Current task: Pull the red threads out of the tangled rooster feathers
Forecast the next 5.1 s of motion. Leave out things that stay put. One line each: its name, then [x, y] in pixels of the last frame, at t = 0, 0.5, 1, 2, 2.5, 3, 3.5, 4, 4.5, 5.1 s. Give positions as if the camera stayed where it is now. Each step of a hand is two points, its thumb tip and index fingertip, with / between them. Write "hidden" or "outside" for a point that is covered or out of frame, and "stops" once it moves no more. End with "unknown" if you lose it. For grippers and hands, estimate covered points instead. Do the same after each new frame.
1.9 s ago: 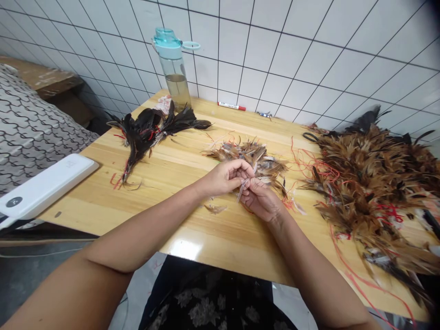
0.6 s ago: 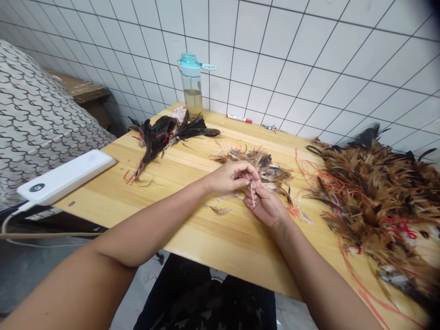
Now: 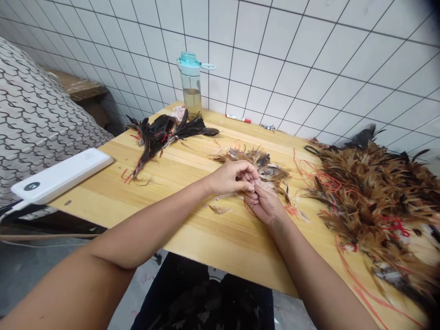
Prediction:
left hand: [254, 188]/[256, 179] [254, 186]/[255, 181] [258, 177]/[253, 178] [258, 176]/[254, 174] [255, 179]/[252, 177] [258, 180]/[251, 180] [254, 181]/[253, 177] [253, 176]/[260, 177] [252, 176]/[254, 178] [247, 178]/[249, 178]

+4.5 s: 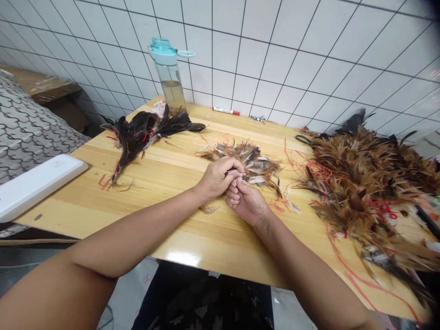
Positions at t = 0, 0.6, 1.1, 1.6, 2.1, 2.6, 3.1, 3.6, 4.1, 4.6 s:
left hand: [239, 172]/[241, 174] [235, 174]/[237, 174] [236, 178]/[239, 179] [238, 177]/[237, 179] [228, 169]/[228, 170] [235, 166]/[230, 168] [239, 169]/[232, 171] [239, 166]/[232, 168] [241, 174]/[234, 174] [245, 175]/[238, 176]
right hand: [234, 173]/[236, 186] [240, 182]/[241, 184] [244, 179]/[242, 181] [253, 181]/[246, 182] [257, 181]/[251, 183] [240, 185]/[238, 180] [239, 185]/[237, 187] [250, 182]/[246, 186] [258, 181]/[254, 181] [247, 178]/[246, 183]

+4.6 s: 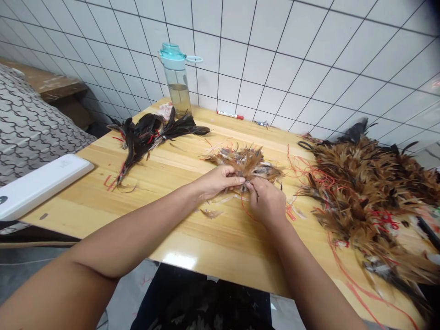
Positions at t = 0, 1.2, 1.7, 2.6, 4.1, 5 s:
left hand: [249, 181]/[242, 182] [246, 175]/[242, 174] [230, 155]/[225, 157] unknown
right hand: [250, 184]/[249, 189] [241, 186]/[244, 198] [253, 181]/[250, 190] [390, 228]/[392, 230] [291, 187]/[290, 186] [281, 180]/[280, 174]

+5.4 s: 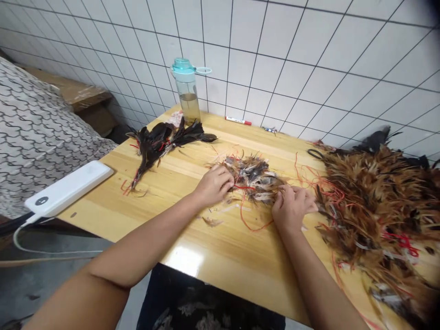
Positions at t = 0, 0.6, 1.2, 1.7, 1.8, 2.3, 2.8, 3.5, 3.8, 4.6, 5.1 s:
short red thread: [243, 188] [234, 220] stops
left hand: [232, 182]/[231, 185] [227, 185]/[228, 186] [231, 172]/[229, 175] [220, 169]/[224, 166] [222, 168]/[224, 168] [226, 179]/[225, 182] [237, 187]/[238, 186] [241, 188]/[236, 188] [244, 190]/[238, 190] [230, 173]/[224, 178] [236, 193]/[237, 184]
right hand: [281, 194]/[279, 189] [276, 197]/[272, 194] [266, 201]/[260, 198] [266, 202]/[259, 199] [265, 202]/[259, 199] [261, 201]/[257, 198] [243, 188]/[240, 191] [235, 199]/[236, 204] [240, 194]/[239, 197] [242, 197]/[236, 203] [242, 199]/[236, 204]

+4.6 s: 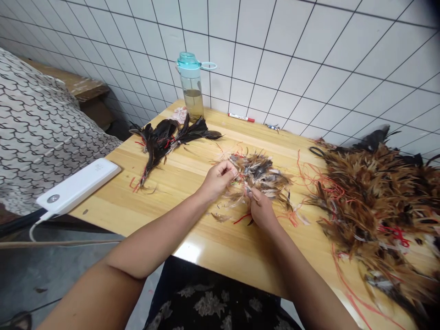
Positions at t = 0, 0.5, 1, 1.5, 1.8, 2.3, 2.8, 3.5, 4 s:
left hand: [239, 171]/[233, 175] [245, 190]/[245, 181] [240, 197]/[239, 191] [236, 177]/[229, 172] [239, 178]/[235, 178] [250, 192]/[251, 187] [231, 164]/[232, 162] [247, 175]/[249, 178] [252, 188]/[252, 192]
right hand: [249, 194]/[244, 199] [249, 195]/[243, 200] [248, 198]/[245, 200] [268, 189]/[266, 192] [262, 189]/[262, 194] [251, 194]/[250, 198] [282, 185]/[285, 177] [274, 186]/[273, 180] [274, 186]/[270, 183]

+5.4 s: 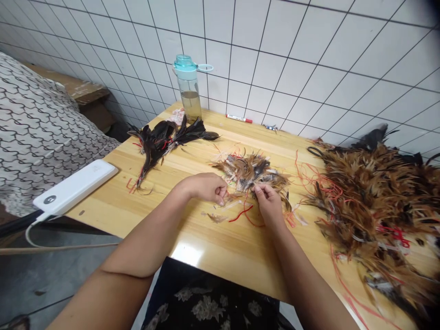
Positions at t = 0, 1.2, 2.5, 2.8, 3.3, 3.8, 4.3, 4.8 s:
left hand: [220, 203]/[220, 200] [251, 188]/[249, 189] [253, 187]/[246, 188] [253, 185]/[244, 186] [251, 190]/[248, 190] [250, 186]/[245, 187] [254, 187]/[247, 188] [233, 199]/[230, 196]
right hand: [255, 187]/[253, 191] [252, 188]/[248, 189] [248, 191]/[246, 195] [251, 190]/[249, 193] [249, 192]/[247, 196] [246, 193]/[244, 193] [246, 192]/[244, 195] [256, 187]/[254, 191]

